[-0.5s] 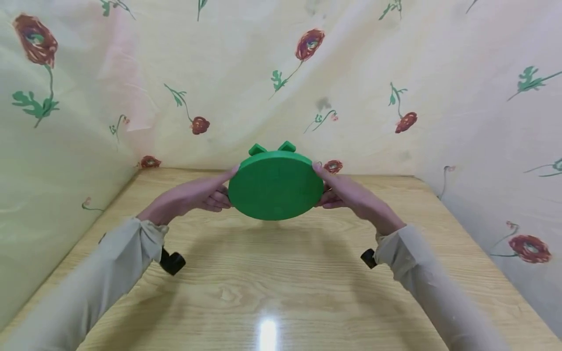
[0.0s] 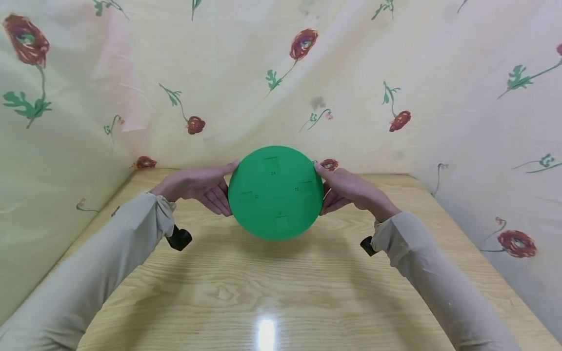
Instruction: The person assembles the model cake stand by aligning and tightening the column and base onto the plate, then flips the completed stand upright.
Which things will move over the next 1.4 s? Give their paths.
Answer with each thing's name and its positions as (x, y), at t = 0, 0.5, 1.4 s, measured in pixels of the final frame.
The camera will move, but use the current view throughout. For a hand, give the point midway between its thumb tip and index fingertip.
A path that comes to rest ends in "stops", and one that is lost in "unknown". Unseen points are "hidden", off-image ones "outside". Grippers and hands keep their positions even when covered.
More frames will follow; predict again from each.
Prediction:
green model cake stand: (276, 193) (276, 204) (276, 210)
left hand: (246, 185) (247, 196) (246, 202)
right hand: (324, 184) (321, 196) (321, 203)

